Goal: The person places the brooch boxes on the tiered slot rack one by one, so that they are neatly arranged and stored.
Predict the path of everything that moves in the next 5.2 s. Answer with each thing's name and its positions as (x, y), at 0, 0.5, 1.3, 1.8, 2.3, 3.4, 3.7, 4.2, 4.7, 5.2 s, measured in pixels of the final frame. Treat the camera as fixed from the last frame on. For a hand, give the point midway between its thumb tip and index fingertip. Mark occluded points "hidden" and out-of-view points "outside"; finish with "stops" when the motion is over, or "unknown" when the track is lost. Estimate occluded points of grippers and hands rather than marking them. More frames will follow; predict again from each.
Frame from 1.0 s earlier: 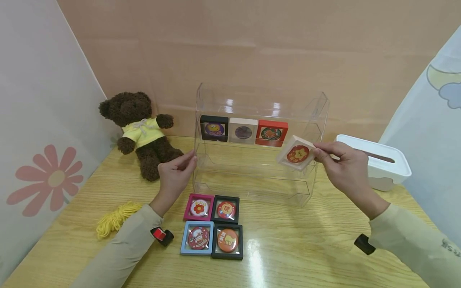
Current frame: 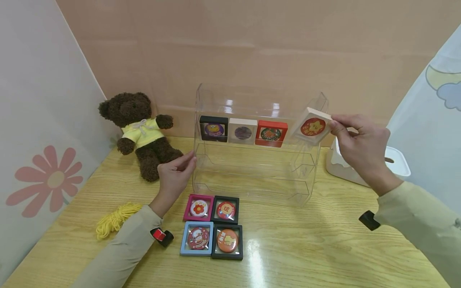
white brooch box with red and yellow badge: (313, 126) (313, 117) (306, 123) (301, 129) (300, 135) stops
right hand: (338, 119) (339, 107) (327, 113) (321, 120) (318, 126) (318, 129) (319, 129) (301, 144) (260, 205) (245, 233)

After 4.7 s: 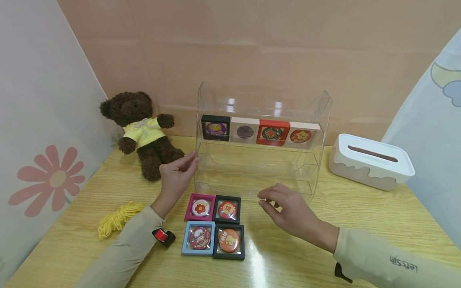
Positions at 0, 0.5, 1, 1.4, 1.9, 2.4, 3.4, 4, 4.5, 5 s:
black brooch box with orange badge: (229, 241) (229, 241) (229, 241) (229, 240) (229, 243) (242, 243) (274, 196) (269, 162) (255, 150) (240, 150)
right hand: (262, 204) (247, 232) (242, 242) (242, 244) (244, 240) (260, 236) (292, 192) (292, 163) (277, 150) (258, 150)

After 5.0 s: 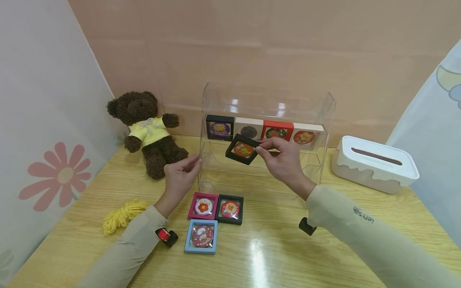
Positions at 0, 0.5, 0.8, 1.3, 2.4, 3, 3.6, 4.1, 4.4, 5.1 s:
black brooch box with orange badge: (243, 150) (230, 149) (224, 151) (220, 154) stops
right hand: (261, 150) (247, 147) (239, 148) (232, 151) (228, 152) (229, 168) (233, 200) (238, 210) (241, 212) (242, 212)

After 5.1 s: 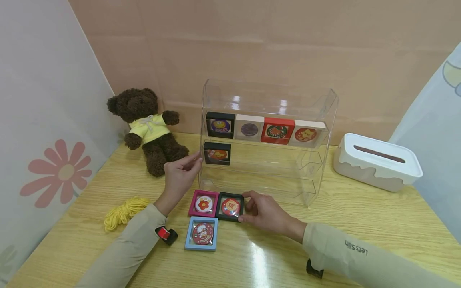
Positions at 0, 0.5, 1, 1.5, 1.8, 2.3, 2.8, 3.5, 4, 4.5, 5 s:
black brooch box with red badge: (230, 206) (231, 208) (232, 208) (233, 208) (234, 207) (242, 199) (247, 192) (252, 165) (252, 151) (251, 149) (246, 155)
right hand: (242, 210) (244, 211) (245, 215) (247, 211) (249, 205) (259, 196) (265, 190) (273, 164) (274, 150) (269, 147) (262, 152)

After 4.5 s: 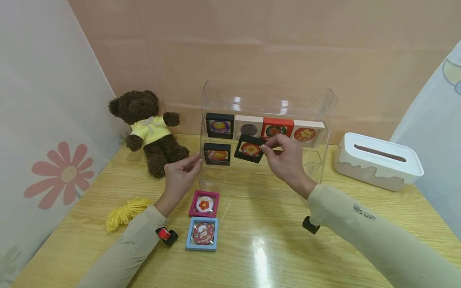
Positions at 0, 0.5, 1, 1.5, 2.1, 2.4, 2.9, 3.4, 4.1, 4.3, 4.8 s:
black brooch box with red badge: (250, 149) (246, 155) stops
right hand: (268, 147) (262, 152) (259, 153) (258, 153) (261, 150) (253, 159) (222, 206) (211, 231) (213, 236) stops

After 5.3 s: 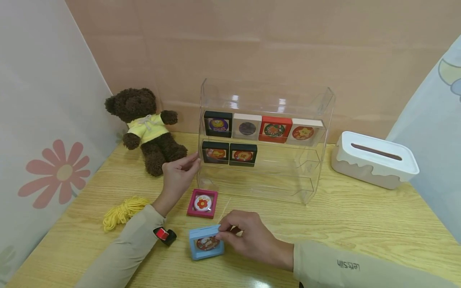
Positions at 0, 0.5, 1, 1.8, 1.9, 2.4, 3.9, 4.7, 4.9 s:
light blue brooch box: (207, 242) (230, 226) (252, 206) (273, 167) (274, 165) (278, 155) (270, 159) stops
right hand: (220, 241) (245, 224) (267, 204) (294, 162) (295, 160) (299, 151) (287, 156) (264, 176) (250, 185)

